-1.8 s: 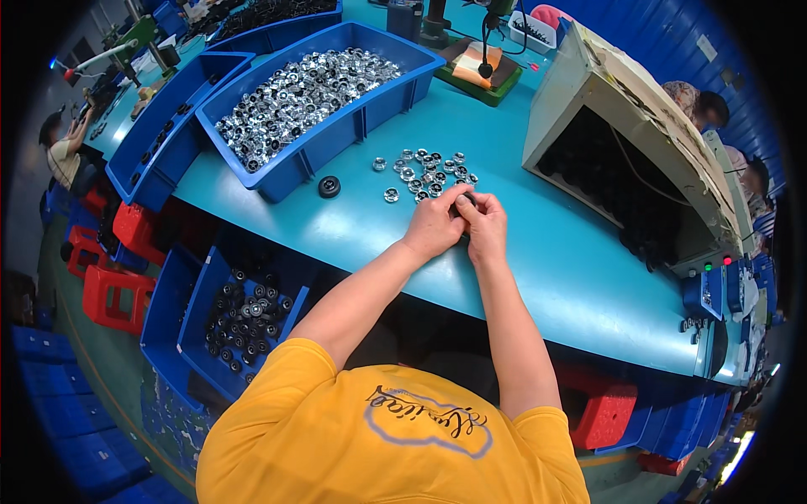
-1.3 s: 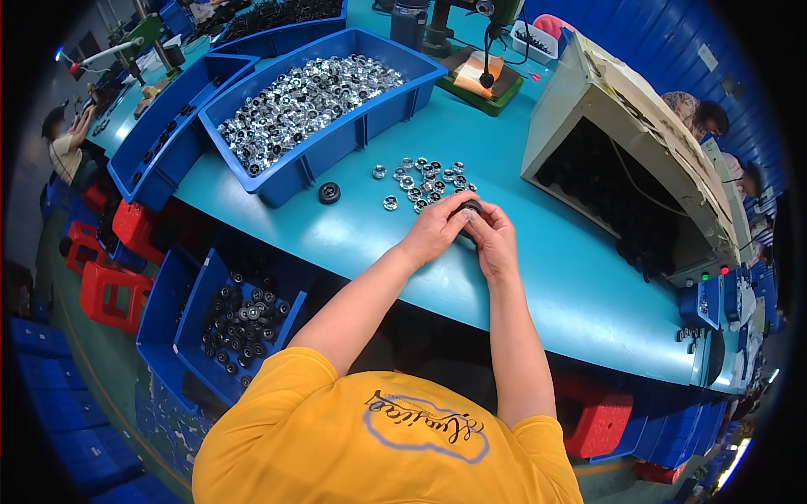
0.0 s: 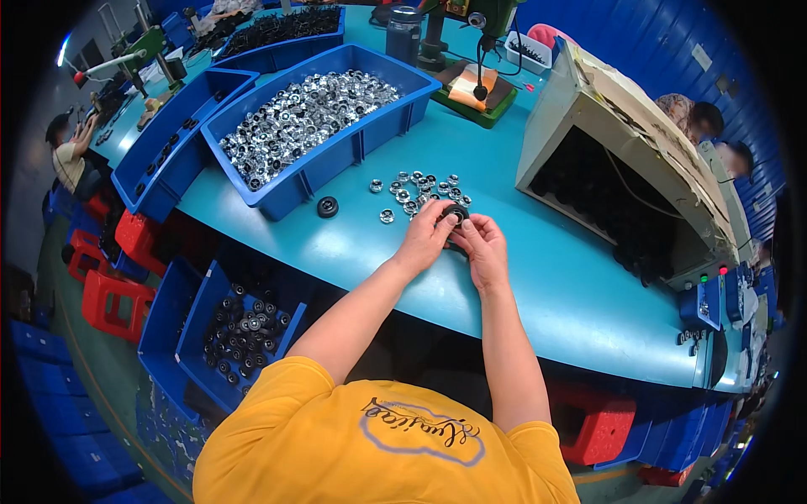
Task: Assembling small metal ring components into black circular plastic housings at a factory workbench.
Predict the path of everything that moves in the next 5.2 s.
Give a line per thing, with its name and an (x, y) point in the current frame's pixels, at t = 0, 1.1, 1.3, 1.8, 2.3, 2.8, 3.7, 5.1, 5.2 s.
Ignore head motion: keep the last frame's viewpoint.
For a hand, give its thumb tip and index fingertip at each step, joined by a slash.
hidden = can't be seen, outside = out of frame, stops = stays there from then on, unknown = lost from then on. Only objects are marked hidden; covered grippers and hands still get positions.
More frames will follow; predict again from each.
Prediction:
black wheel with metal hub: (454, 215) (458, 223) (460, 225) (459, 218) (454, 224) (463, 215) (453, 223) (369, 250) (347, 256)
left hand: (453, 219)/(459, 209) (455, 226)/(465, 211) (454, 228)/(465, 217) (456, 225)/(465, 207) (450, 226)/(461, 212) (459, 229)/(466, 203) (462, 233)/(461, 208) (389, 259)/(379, 236) (365, 265)/(354, 242)
right hand: (467, 221)/(467, 217) (464, 225)/(466, 221) (462, 229)/(465, 226) (470, 223)/(467, 217) (457, 228)/(458, 222) (478, 218)/(469, 222) (473, 219)/(460, 222) (486, 214)/(478, 215) (486, 214)/(478, 215)

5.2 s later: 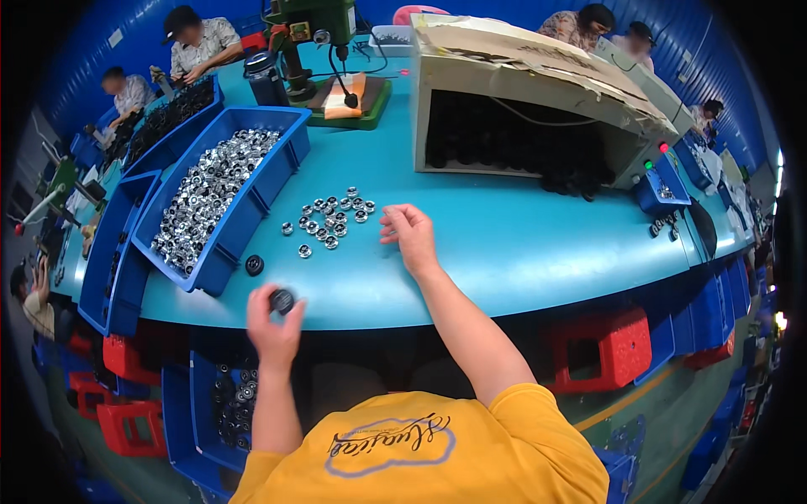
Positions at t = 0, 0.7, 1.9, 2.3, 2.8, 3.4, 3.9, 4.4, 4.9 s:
black circular housing: hidden (461, 156) (407, 205) (401, 212) (397, 211) (398, 209) (395, 210) (395, 211) (326, 196)
left hand: (300, 302)/(281, 286) (263, 345)/(260, 334) (401, 216)/(404, 210) (390, 214)/(394, 220) (385, 210)/(395, 216) (401, 217)/(395, 218) (391, 211)/(394, 207) (385, 208)/(392, 217) (332, 202)/(339, 202)
right hand: (389, 209)/(384, 213) (458, 163)/(458, 150) (408, 206)/(409, 215) (402, 212)/(404, 218) (397, 219)/(401, 220) (403, 212)/(402, 216) (404, 216)/(402, 208) (393, 227)/(403, 221) (380, 203)/(379, 197)

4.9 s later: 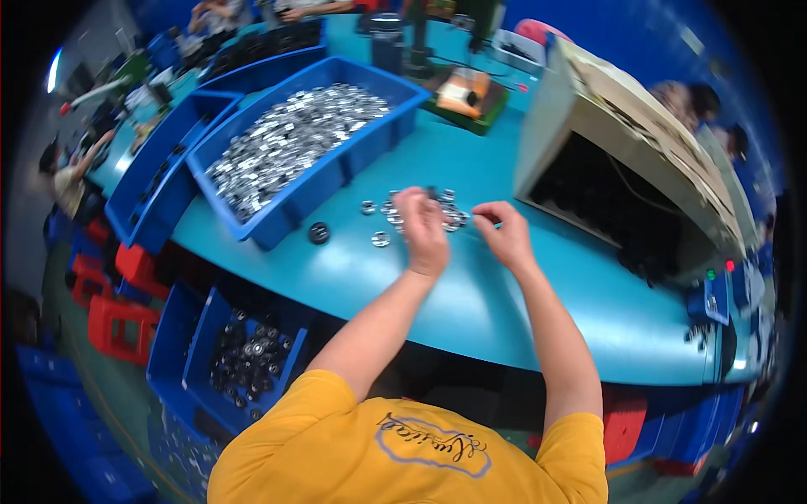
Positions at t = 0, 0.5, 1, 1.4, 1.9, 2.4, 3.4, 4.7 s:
black circular housing: (430, 195) (446, 321) (434, 274) (427, 247) (435, 253) stops
small shiny metal ring: (380, 239) (401, 243) (426, 247) (448, 250) (457, 250) (448, 255) (440, 259) (436, 259)
left hand: (436, 205)/(441, 206) (447, 346)/(439, 320) (382, 280)/(390, 276) (410, 242)/(424, 248) (420, 247)/(433, 253) (423, 248)/(434, 253) (421, 247)/(432, 245) (438, 258)/(441, 237)
right hand: (476, 220)/(476, 213) (331, 242)/(322, 212) (394, 249)/(394, 236) (443, 262)/(444, 236) (457, 259)/(453, 237) (442, 268)/(448, 246) (446, 262)/(444, 248) (441, 265)/(441, 245)

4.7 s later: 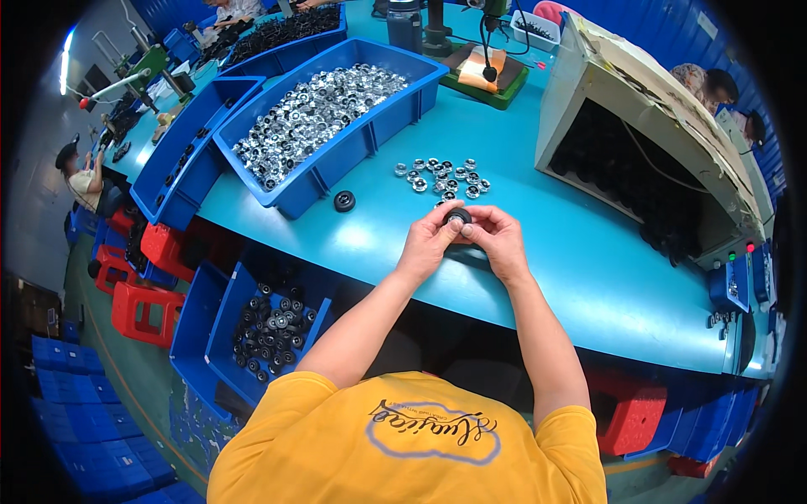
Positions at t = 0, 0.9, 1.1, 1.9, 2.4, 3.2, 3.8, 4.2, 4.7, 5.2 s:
left hand: (459, 221)/(462, 202) (467, 238)/(468, 214) (462, 236)/(462, 211) (462, 237)/(471, 213) (467, 237)/(472, 211) (458, 224)/(462, 204) (466, 235)/(466, 203) (466, 241)/(467, 207) (465, 240)/(465, 209) (468, 234)/(466, 208)
right hand: (462, 229)/(462, 210) (468, 225)/(469, 214) (464, 223)/(465, 215) (459, 227)/(466, 220) (464, 222)/(464, 218) (473, 221)/(464, 211) (468, 222)/(467, 211) (467, 227)/(469, 216) (462, 225)/(470, 220) (476, 212)/(468, 214)

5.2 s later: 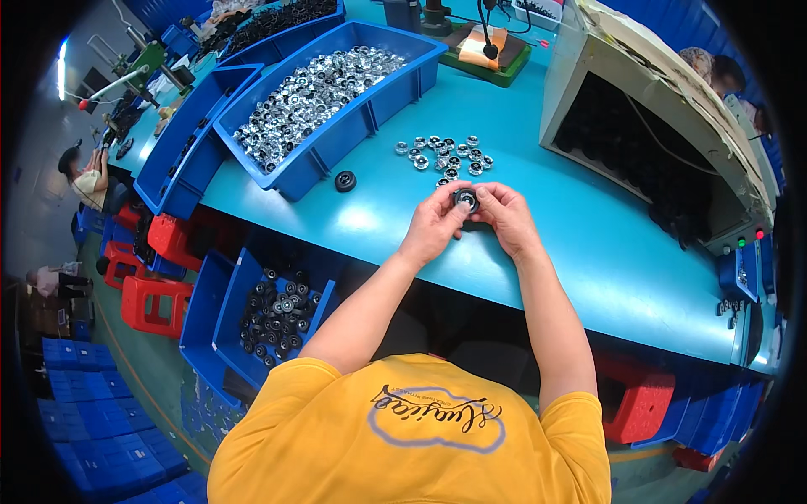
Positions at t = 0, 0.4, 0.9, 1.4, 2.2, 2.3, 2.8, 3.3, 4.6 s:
left hand: (470, 211)/(469, 186) (466, 206)/(463, 188) (468, 201)/(468, 190) (475, 200)/(480, 190) (454, 195)/(457, 178) (455, 195)/(457, 178) (453, 194)/(456, 183) (451, 194)/(456, 185) (466, 210)/(459, 172)
right hand: (479, 189)/(471, 192) (471, 197)/(467, 194) (474, 199)/(473, 190) (486, 190)/(483, 192) (469, 196)/(468, 188) (469, 196)/(467, 190) (462, 203)/(462, 193) (460, 205)/(460, 198) (468, 195)/(465, 186)

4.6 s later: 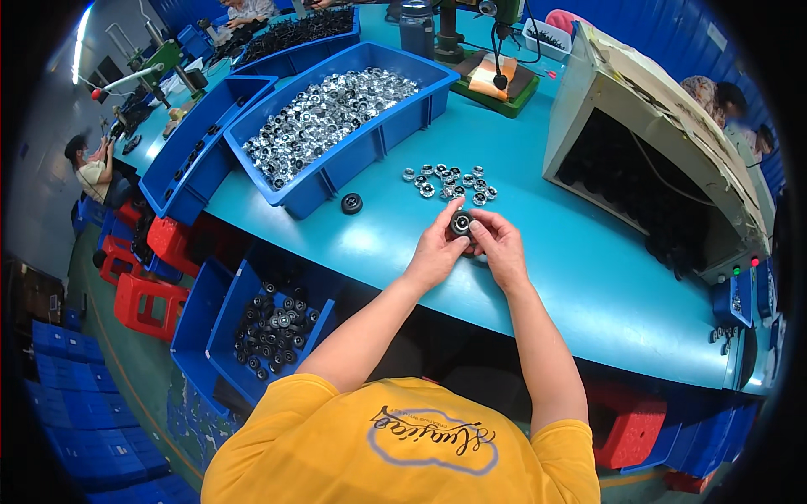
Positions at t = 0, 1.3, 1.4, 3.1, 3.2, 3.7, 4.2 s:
black circular housing: (462, 223) (475, 429) (476, 430) (472, 426) (471, 426) (473, 417) (472, 413)
small shiny metal ring: (462, 223) hidden hidden (473, 425) (473, 423) (474, 418) hidden
left hand: (468, 240)/(464, 202) (470, 436)/(494, 429) (471, 440)/(494, 433) (468, 438)/(481, 431) (469, 435)/(481, 431) (470, 403)/(467, 418) (471, 410)/(488, 407)
right hand: (471, 225)/(468, 216) (479, 424)/(482, 419) (480, 427)/(483, 422) (481, 437)/(477, 431) (480, 436)/(478, 429) (473, 425)/(472, 420) (465, 423)/(477, 420)

